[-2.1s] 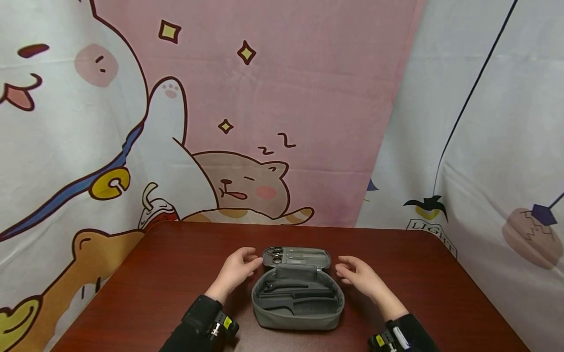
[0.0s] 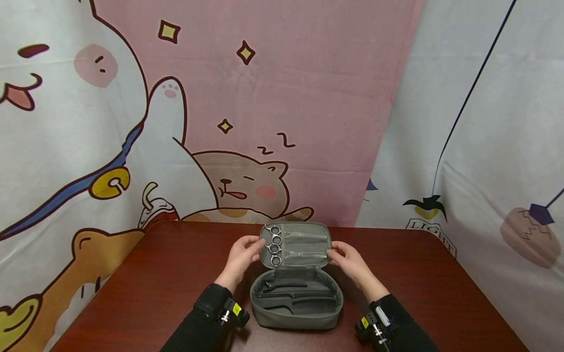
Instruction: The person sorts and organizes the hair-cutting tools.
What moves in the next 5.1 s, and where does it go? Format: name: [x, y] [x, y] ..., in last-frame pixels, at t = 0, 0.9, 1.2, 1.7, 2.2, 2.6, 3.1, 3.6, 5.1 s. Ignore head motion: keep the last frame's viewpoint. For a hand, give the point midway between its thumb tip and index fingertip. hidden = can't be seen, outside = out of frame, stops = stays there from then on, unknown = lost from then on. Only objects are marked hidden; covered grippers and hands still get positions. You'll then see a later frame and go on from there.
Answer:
gray zippered hair-cutting tool case: [296, 282] [296, 284] [297, 285] [298, 290] [298, 298] stops
left hand: [265, 242] [267, 234] [267, 239] [266, 254] [266, 281] [265, 296] [264, 307] [265, 312] [293, 295]
right hand: [331, 249] [332, 236] [333, 240] [336, 254] [338, 275] [340, 291] [339, 305] [337, 309] [330, 277]

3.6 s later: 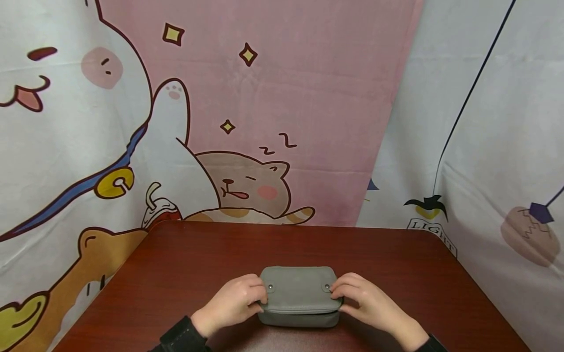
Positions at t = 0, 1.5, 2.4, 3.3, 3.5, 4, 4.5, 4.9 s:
left hand: [267, 310] [295, 293] [298, 295] [296, 294] [296, 293] [294, 287] [291, 279] [289, 276]
right hand: [338, 307] [331, 275] [329, 275] [328, 276] [328, 276] [331, 282] [331, 290] [328, 296]

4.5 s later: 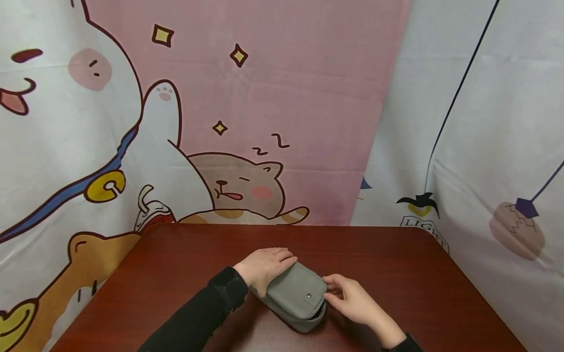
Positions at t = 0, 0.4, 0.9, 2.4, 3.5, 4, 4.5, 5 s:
right hand: [325, 289] [322, 295] [326, 288] [317, 288] [327, 283] [330, 288] [332, 293] [334, 299]

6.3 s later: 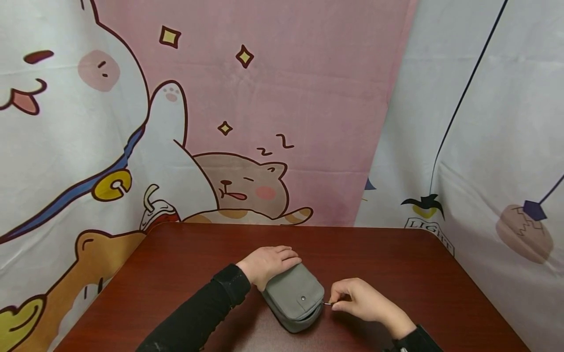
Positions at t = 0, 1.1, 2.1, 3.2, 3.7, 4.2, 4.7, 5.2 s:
gray zippered hair-cutting tool case: [292, 292] [292, 292] [294, 278] stops
right hand: [338, 310] [332, 314] [337, 285] [336, 298] [334, 303] [333, 306] [330, 308] [326, 308]

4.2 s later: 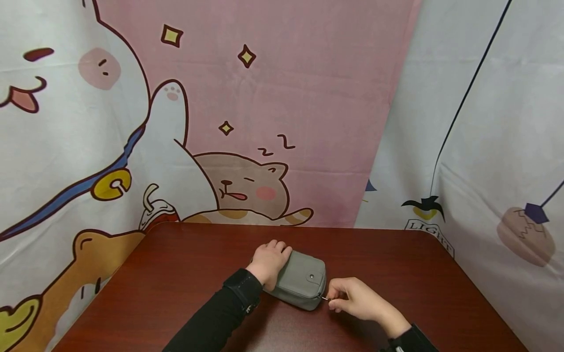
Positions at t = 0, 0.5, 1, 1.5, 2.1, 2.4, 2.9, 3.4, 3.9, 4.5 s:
right hand: [334, 307] [331, 309] [327, 310] [326, 309] [328, 306] [331, 299] [334, 288] [335, 280] stops

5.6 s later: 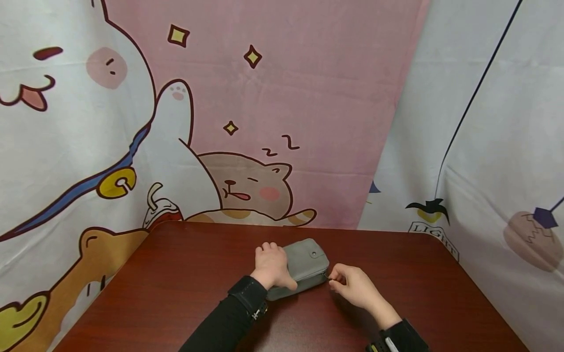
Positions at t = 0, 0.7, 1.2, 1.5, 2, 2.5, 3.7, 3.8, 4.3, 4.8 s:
gray zippered hair-cutting tool case: [294, 269] [295, 268] [295, 269] [295, 269] [294, 268] [295, 268] [295, 269] [296, 270] [306, 277] [308, 281]
left hand: [290, 275] [290, 274] [290, 275] [290, 275] [290, 275] [290, 276] [290, 275] [291, 275] [301, 277] [306, 277]
right hand: [334, 283] [334, 284] [333, 285] [330, 286] [320, 288] [314, 290] [314, 281] [316, 276] [317, 266] [318, 275]

